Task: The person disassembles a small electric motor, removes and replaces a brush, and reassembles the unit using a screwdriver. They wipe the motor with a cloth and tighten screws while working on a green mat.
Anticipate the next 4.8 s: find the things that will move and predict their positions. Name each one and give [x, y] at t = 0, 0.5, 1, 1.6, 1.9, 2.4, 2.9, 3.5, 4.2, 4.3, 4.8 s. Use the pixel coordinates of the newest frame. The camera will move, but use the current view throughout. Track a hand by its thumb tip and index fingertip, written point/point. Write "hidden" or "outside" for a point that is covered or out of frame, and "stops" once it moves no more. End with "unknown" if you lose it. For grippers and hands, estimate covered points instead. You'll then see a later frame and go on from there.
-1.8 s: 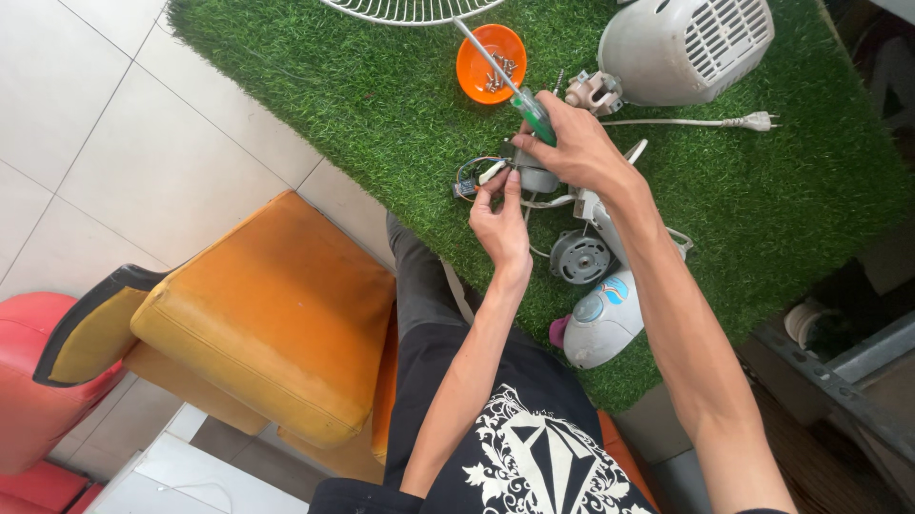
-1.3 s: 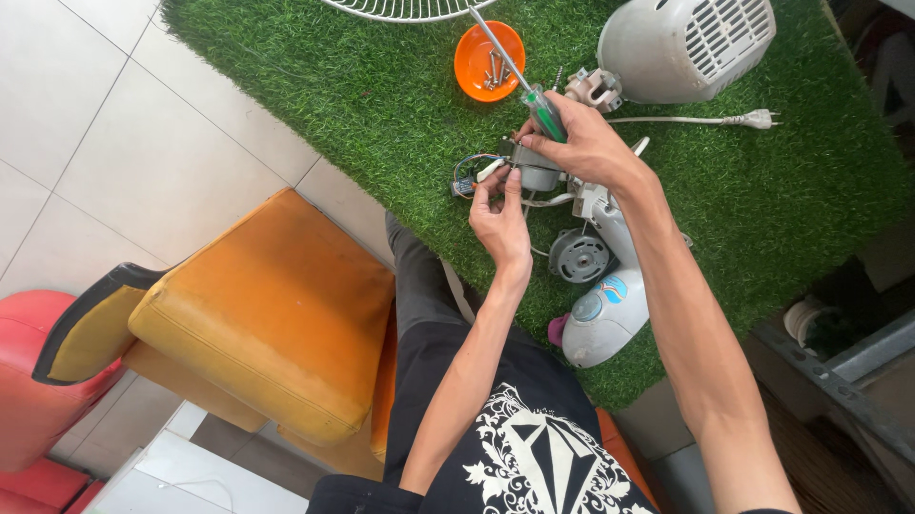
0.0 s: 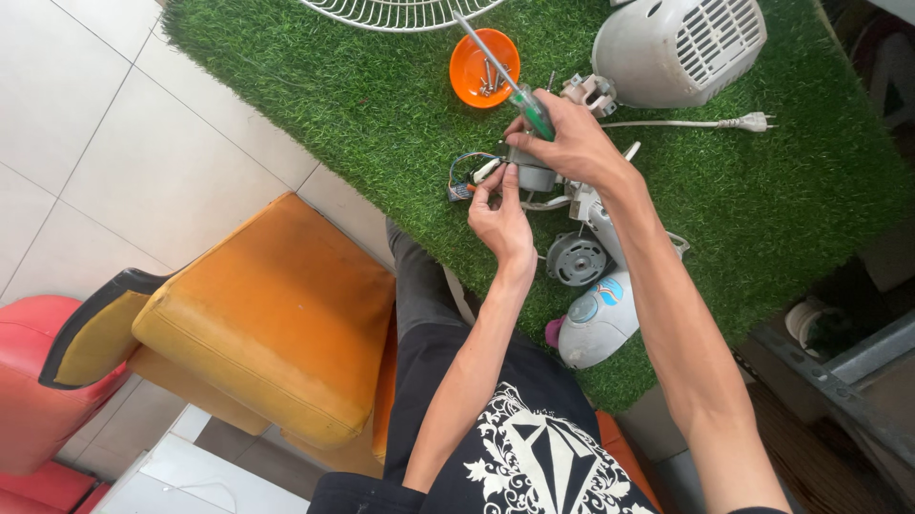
green-handled screwdriver: [518, 91] [516, 88] [494, 92] [512, 90] [490, 103] [538, 89] [625, 94] [573, 71] [574, 70] [573, 67] [564, 61]
right hand: [510, 142]/[522, 124] [516, 144]/[530, 130] [495, 154]/[527, 117] [515, 148]/[531, 133] [501, 151]/[522, 128] [555, 114]/[574, 105] [688, 53]/[665, 61] outside/[593, 14] outside/[597, 15] outside/[597, 15] outside

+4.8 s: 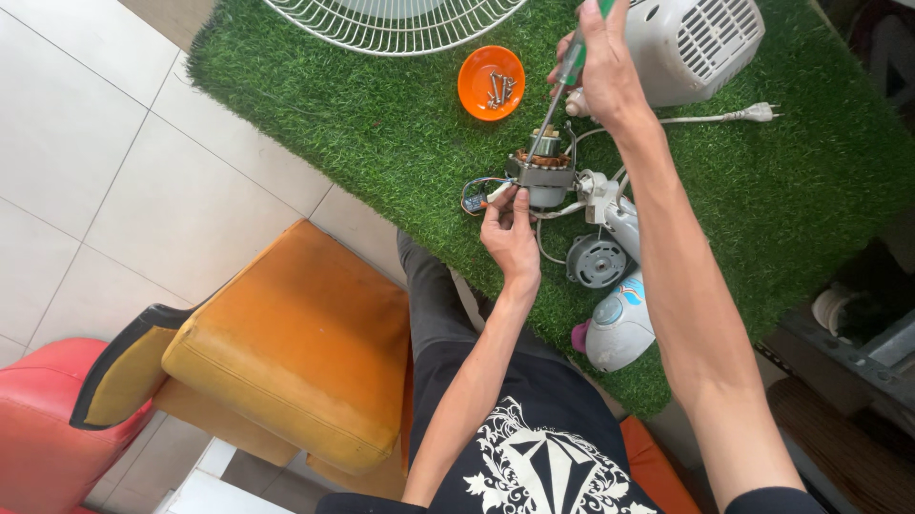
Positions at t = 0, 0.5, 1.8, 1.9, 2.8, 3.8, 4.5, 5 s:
green-handled screwdriver: [563, 80] [547, 59] [547, 72] [553, 69] [570, 71] [563, 74] [555, 75] [561, 66]
right hand: [593, 10]/[585, 8] [542, 5]/[545, 12] outside/[557, 11] outside/[564, 11] outside/[578, 6] outside/[568, 6] [593, 5]/[556, 15] outside

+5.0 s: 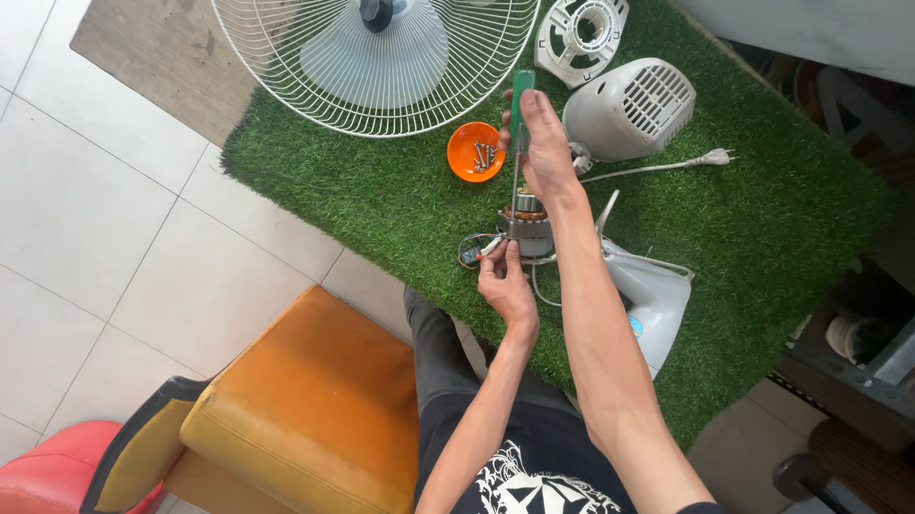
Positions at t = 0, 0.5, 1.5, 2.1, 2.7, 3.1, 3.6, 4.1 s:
green-handled screwdriver: [518, 147] [521, 146] [537, 150] [539, 154] [531, 150] [534, 152] [526, 153] [519, 150]
right hand: [530, 95]/[513, 97] [533, 94]/[520, 101] [544, 99]/[554, 105] [565, 97]/[548, 102] [561, 102]/[531, 104] [563, 95]/[527, 101] [544, 94]/[518, 101] [536, 97]/[513, 104]

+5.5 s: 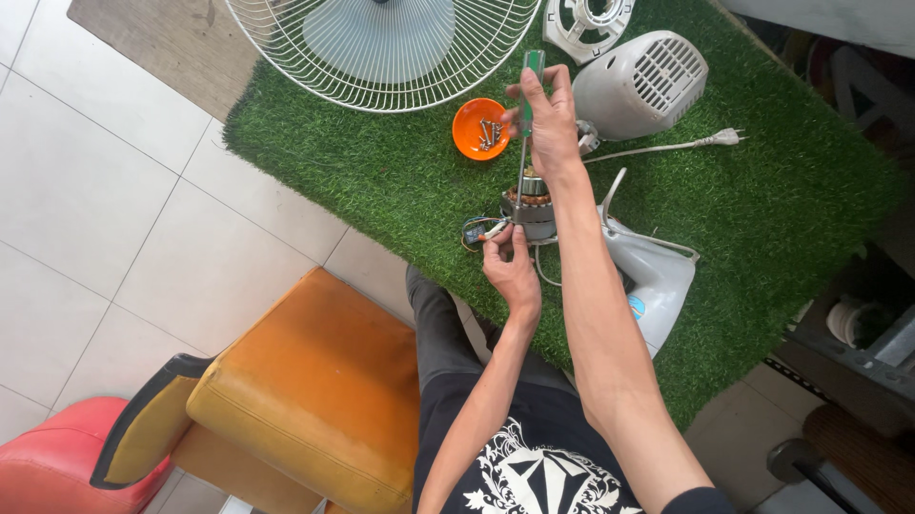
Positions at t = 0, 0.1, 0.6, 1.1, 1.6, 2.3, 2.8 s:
green-handled screwdriver: [525, 131] [524, 131] [527, 126] [553, 125] [586, 246] [563, 276] [568, 283]
small electric fan motor: [533, 211] [532, 211] [521, 214] [532, 207] [542, 212] [545, 233] [546, 236]
left hand: [517, 228]/[516, 226] [518, 227]/[515, 227] [517, 230]/[514, 229] [518, 228]/[518, 228] [480, 197]/[480, 201] [553, 236]/[523, 207] [525, 246]/[532, 196]
right hand: [529, 73]/[535, 83] [524, 74]/[537, 84] [519, 74]/[534, 90] [568, 63]/[573, 83] [572, 210]/[574, 210] [581, 242]/[566, 238] [580, 256]/[576, 245]

